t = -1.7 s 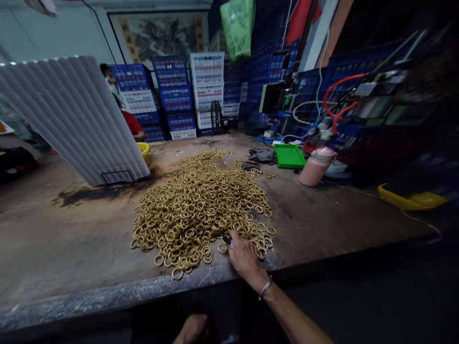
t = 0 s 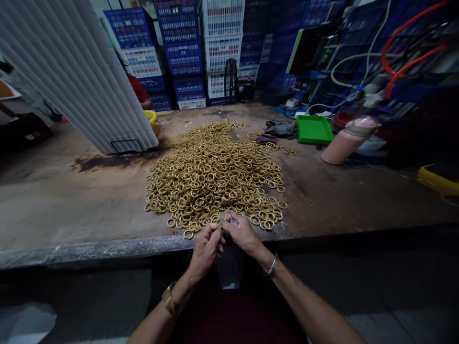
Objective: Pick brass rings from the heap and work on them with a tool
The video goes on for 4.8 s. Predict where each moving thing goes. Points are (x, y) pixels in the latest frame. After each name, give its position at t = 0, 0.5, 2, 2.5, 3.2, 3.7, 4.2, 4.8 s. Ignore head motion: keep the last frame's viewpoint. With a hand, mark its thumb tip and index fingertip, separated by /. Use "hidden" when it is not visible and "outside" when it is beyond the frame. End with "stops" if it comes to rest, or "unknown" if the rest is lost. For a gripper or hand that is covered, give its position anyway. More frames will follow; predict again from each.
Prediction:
small dark trimming knife: (234, 223) (233, 229) (229, 219) (235, 216) (238, 218) (235, 228) (230, 232) (241, 217)
brass ring: (220, 227) (221, 228) (214, 239) hidden hidden hidden hidden hidden
left hand: (222, 227)/(223, 232) (218, 227)/(220, 231) (215, 238)/(217, 238) (219, 226)/(220, 228) (224, 225)/(224, 232) (220, 226)/(223, 234) (223, 229)/(222, 237) (215, 229)/(220, 228)
right hand: (222, 221)/(225, 228) (226, 228)/(225, 233) (229, 221)/(231, 217) (231, 220)/(230, 222) (225, 219)/(228, 226) (228, 226)/(228, 232) (229, 235)/(225, 239) (243, 221)/(245, 216)

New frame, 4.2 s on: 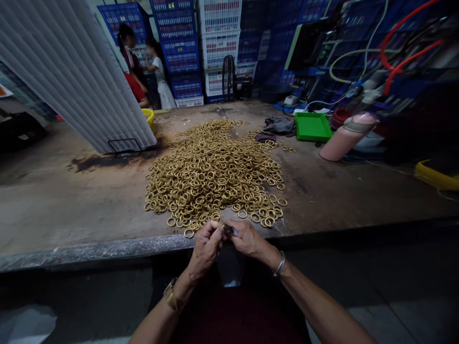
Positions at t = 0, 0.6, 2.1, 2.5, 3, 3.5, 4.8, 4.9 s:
small dark trimming knife: (231, 230) (241, 215) (236, 219) (230, 233) (238, 210) (235, 208) (238, 217) (238, 223)
brass ring: hidden hidden (225, 229) (223, 227) (223, 240) hidden hidden hidden
handful of brass rings: hidden (213, 247) hidden hidden (218, 260) (214, 251) hidden hidden
left hand: (224, 227)/(223, 236) (216, 228)/(220, 227) (226, 229)/(228, 239) (224, 227)/(226, 235) (226, 240)/(229, 248) (216, 230)/(220, 240) (222, 229)/(225, 236) (222, 227)/(224, 237)
right hand: (230, 233)/(226, 237) (243, 219)/(245, 214) (225, 220)/(227, 227) (231, 234)/(228, 237) (239, 216)/(237, 211) (237, 211)/(236, 209) (226, 220)/(228, 227) (227, 222)/(228, 229)

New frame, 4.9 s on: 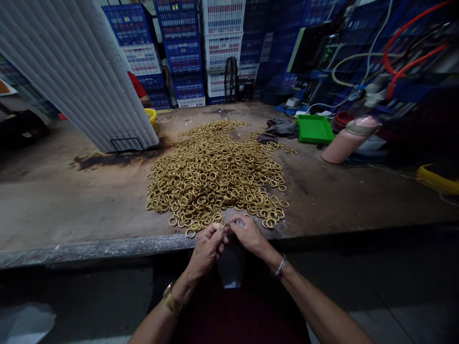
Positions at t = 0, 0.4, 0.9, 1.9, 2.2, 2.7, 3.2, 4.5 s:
small dark trimming knife: (240, 224) (229, 231) (231, 227) (242, 216) (241, 216) (238, 216) (238, 217) (228, 235)
left hand: (224, 228)/(226, 237) (223, 228)/(223, 239) (223, 236)/(223, 245) (223, 230)/(223, 232) (225, 229)/(223, 234) (225, 230)/(226, 223) (224, 234)/(224, 231) (223, 231)/(222, 240)
right hand: (229, 223)/(229, 229) (230, 236)/(226, 238) (235, 232)/(230, 232) (243, 220)/(244, 215) (240, 220)/(242, 216) (228, 223)/(231, 226) (226, 222)/(229, 226) (229, 238)/(224, 239)

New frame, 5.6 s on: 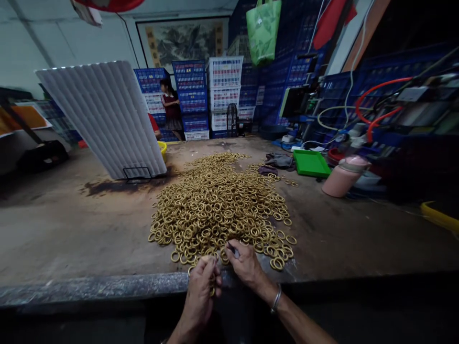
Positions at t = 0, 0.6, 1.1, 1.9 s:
left hand: (215, 259)/(216, 265) (221, 256)/(221, 259) (222, 262)/(225, 268) (222, 264)/(225, 270)
right hand: (227, 249)/(225, 252) (225, 255)/(224, 260) (226, 252)/(226, 259) (229, 255)/(228, 263)

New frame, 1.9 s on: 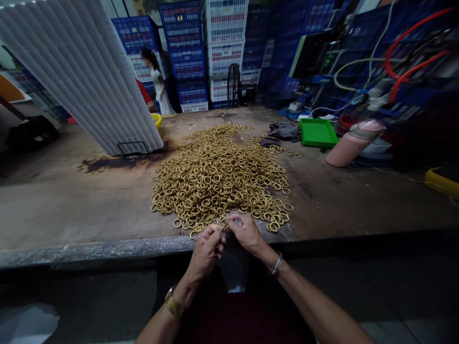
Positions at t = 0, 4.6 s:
small dark trimming knife: (237, 223) (233, 214)
right hand: (228, 220)/(226, 227) (228, 213)/(225, 218)

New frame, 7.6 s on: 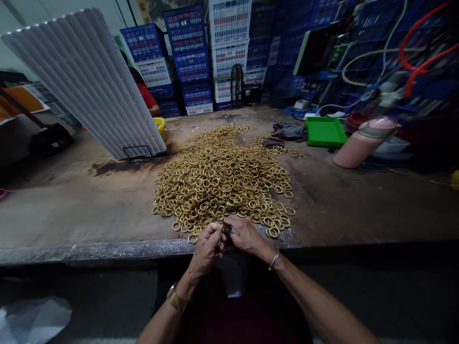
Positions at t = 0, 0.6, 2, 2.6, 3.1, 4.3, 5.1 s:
small dark trimming knife: (229, 227) (238, 217) (233, 225) (232, 220) (234, 220) (227, 232) (224, 234)
handful of brass rings: (217, 248) (214, 246) (217, 241) (222, 238) (223, 239) (217, 243) (213, 250)
right hand: (228, 230)/(226, 235) (225, 219)/(225, 226) (221, 224)/(223, 230) (219, 222)/(223, 227) (221, 221)/(225, 227) (228, 233)/(225, 236) (228, 234)/(223, 235)

